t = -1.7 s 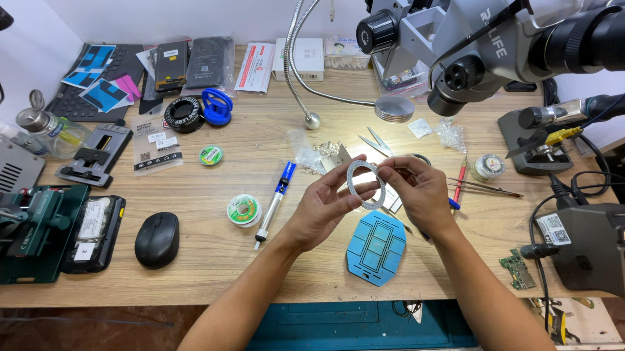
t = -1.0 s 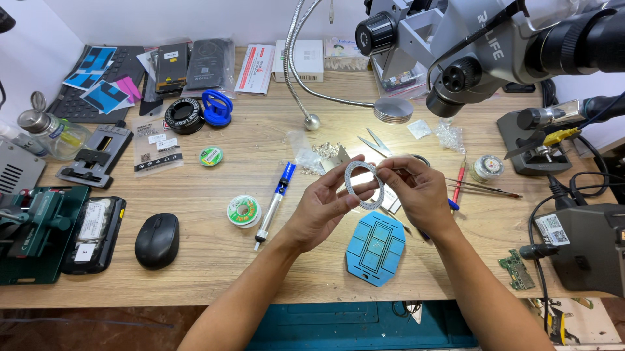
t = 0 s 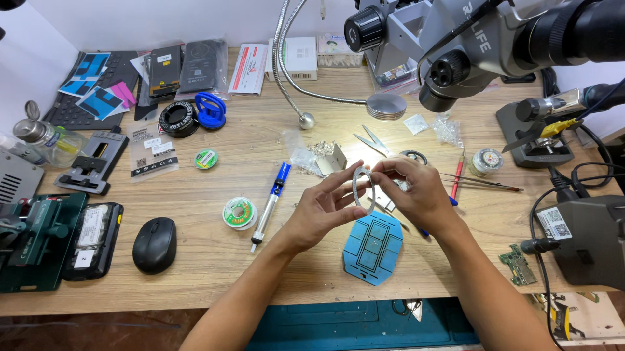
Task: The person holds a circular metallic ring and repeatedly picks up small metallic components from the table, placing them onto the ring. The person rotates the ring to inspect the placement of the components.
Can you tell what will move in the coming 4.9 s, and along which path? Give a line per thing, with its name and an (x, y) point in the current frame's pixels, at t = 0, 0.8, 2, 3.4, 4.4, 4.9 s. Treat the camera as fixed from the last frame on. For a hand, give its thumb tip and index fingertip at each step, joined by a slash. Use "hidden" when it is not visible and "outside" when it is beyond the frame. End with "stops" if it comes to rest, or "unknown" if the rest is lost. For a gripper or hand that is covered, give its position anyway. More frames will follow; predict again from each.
perforated silver ring: (363, 190) (361, 186) (356, 185) (360, 188) (349, 216) (349, 220)
tiny metallic component: (369, 171) (368, 169) (371, 167) (368, 171) (356, 198) (355, 202)
left hand: (368, 216)/(363, 162) (362, 203)/(358, 159) (347, 201)/(356, 159) (359, 207)/(359, 163) (343, 230)/(344, 190) (345, 238)/(344, 199)
right hand: (372, 176)/(374, 170) (371, 172)/(373, 167) (376, 170)/(376, 166) (367, 177)/(374, 171) (364, 197)/(359, 196) (361, 202)/(360, 197)

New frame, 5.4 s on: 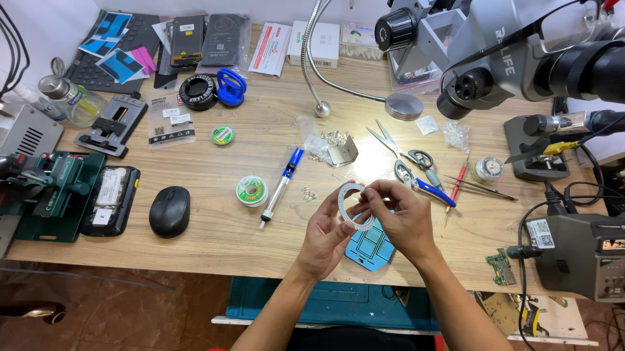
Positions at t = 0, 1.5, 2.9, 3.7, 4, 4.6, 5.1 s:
perforated silver ring: (355, 206) (359, 207) (353, 207) (281, 187) (283, 189) (342, 194) (348, 193)
tiny metallic component: hidden hidden hidden (311, 198) (329, 193) (371, 182) (375, 181)
left hand: (352, 223)/(352, 184) (358, 224)/(355, 186) (353, 221)/(348, 187) (266, 196)/(279, 170) (268, 201)/(282, 171) (334, 203)/(342, 174) (337, 203)/(350, 171)
right hand: (360, 191)/(359, 190) (364, 194)/(366, 188) (361, 185)/(357, 183) (317, 201)/(317, 198) (321, 199)/(326, 196) (372, 188)/(373, 175) (373, 189)/(379, 174)

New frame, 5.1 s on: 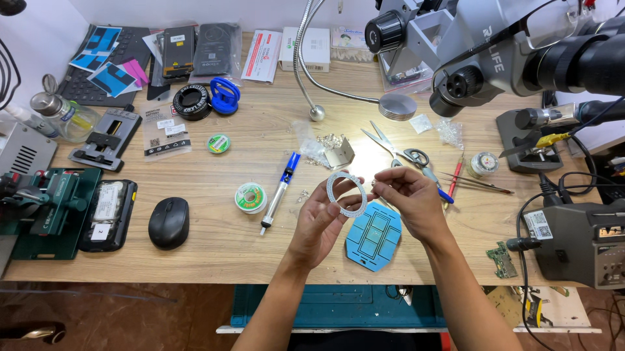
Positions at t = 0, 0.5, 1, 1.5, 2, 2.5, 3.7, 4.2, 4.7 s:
tiny metallic component: (373, 181) (370, 182) (369, 182) (367, 185) stops
left hand: (337, 205)/(348, 172) (341, 213)/(349, 175) (342, 217)/(349, 178) (337, 215)/(343, 176) (340, 217)/(344, 178) (341, 218)/(347, 177) stops
right hand: (371, 189)/(376, 174) (373, 186)/(375, 175) (372, 184)/(372, 174) (370, 187)/(372, 177) (366, 192)/(367, 182) (364, 191)/(365, 182) (367, 192)/(365, 188) (365, 195)/(367, 186) (363, 193)/(368, 181)

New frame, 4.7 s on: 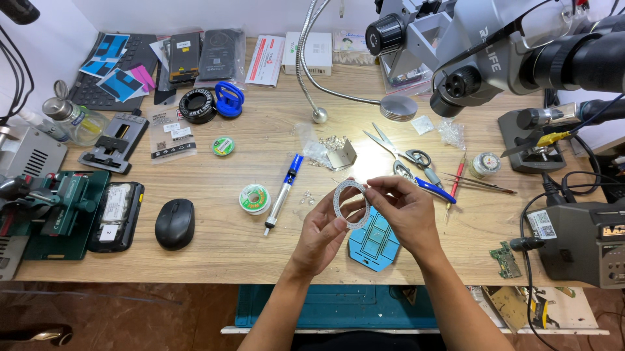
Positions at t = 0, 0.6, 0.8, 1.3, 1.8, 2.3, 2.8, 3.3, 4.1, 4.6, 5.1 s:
perforated silver ring: (352, 205) (352, 205) (353, 204) (344, 201) (282, 185) (286, 189) (316, 193) (343, 195) stops
tiny metallic component: hidden hidden hidden hidden (314, 200) (332, 186) (352, 169) (368, 174) (364, 184) stops
left hand: (343, 221)/(349, 182) (346, 221)/(351, 182) (346, 221)/(351, 182) (338, 215)/(343, 181) (264, 197)/(280, 164) (268, 200)/(285, 167) (305, 207)/(312, 175) (337, 208)/(338, 176) (343, 217)/(344, 180) (338, 215)/(341, 180) (343, 213)/(343, 178)
right hand: (364, 193)/(369, 181) (366, 193)/(371, 186) (368, 195)/(372, 188) (360, 192)/(360, 185) (321, 201)/(321, 199) (315, 197)/(323, 195) (354, 171)/(352, 162) (374, 180)/(370, 169) (363, 187)/(365, 177) (364, 185)/(364, 179) (367, 187)/(363, 188)

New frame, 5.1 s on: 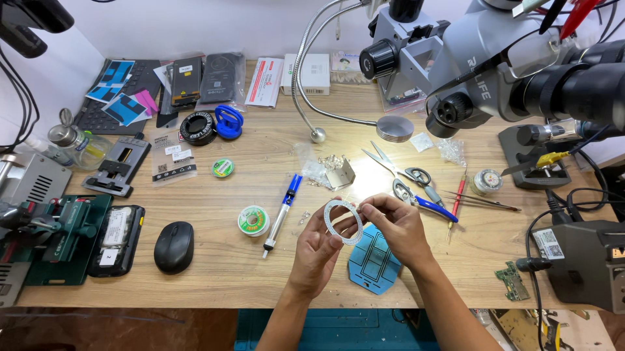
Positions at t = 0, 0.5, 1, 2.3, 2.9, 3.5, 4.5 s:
perforated silver ring: (343, 221) (342, 222) (342, 223) (348, 225) (297, 205) (304, 211) (345, 222)
tiny metallic component: hidden hidden hidden hidden hidden (334, 199) (366, 200)
left hand: (338, 238)/(340, 200) (336, 236)/(341, 201) (340, 240)/(342, 202) (353, 247)/(342, 201) (288, 217)/(292, 185) (292, 225)/(299, 189) (336, 238)/(342, 197)
right hand: (364, 209)/(360, 209) (363, 211)/(360, 211) (360, 213)/(358, 210) (357, 213)/(356, 212) (339, 222)/(334, 216) (340, 202)/(337, 198) (372, 197)/(369, 191)

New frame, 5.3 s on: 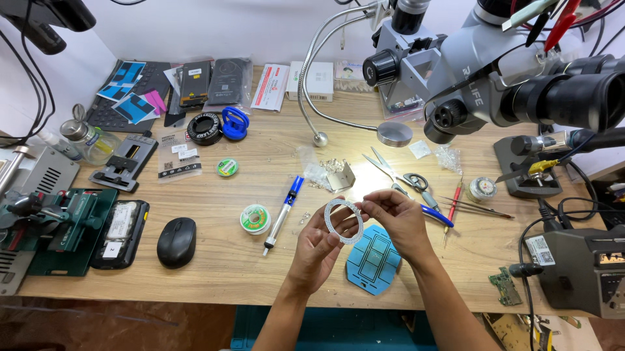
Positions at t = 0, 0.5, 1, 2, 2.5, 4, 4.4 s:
tiny metallic component: (361, 203) (361, 205) (360, 210) (360, 218) (355, 225) (360, 219) (359, 219)
left hand: (338, 235)/(344, 199) (333, 237)/(339, 200) (335, 237)/(338, 201) (326, 243)/(338, 201) (326, 243)/(337, 202) (331, 246)/(342, 204) (330, 246)/(341, 204)
right hand: (364, 207)/(364, 198) (366, 205)/(365, 198) (364, 212)/(361, 205) (365, 222)/(363, 212) (363, 231)/(359, 228) (365, 221)/(366, 213) (365, 222)/(364, 215)

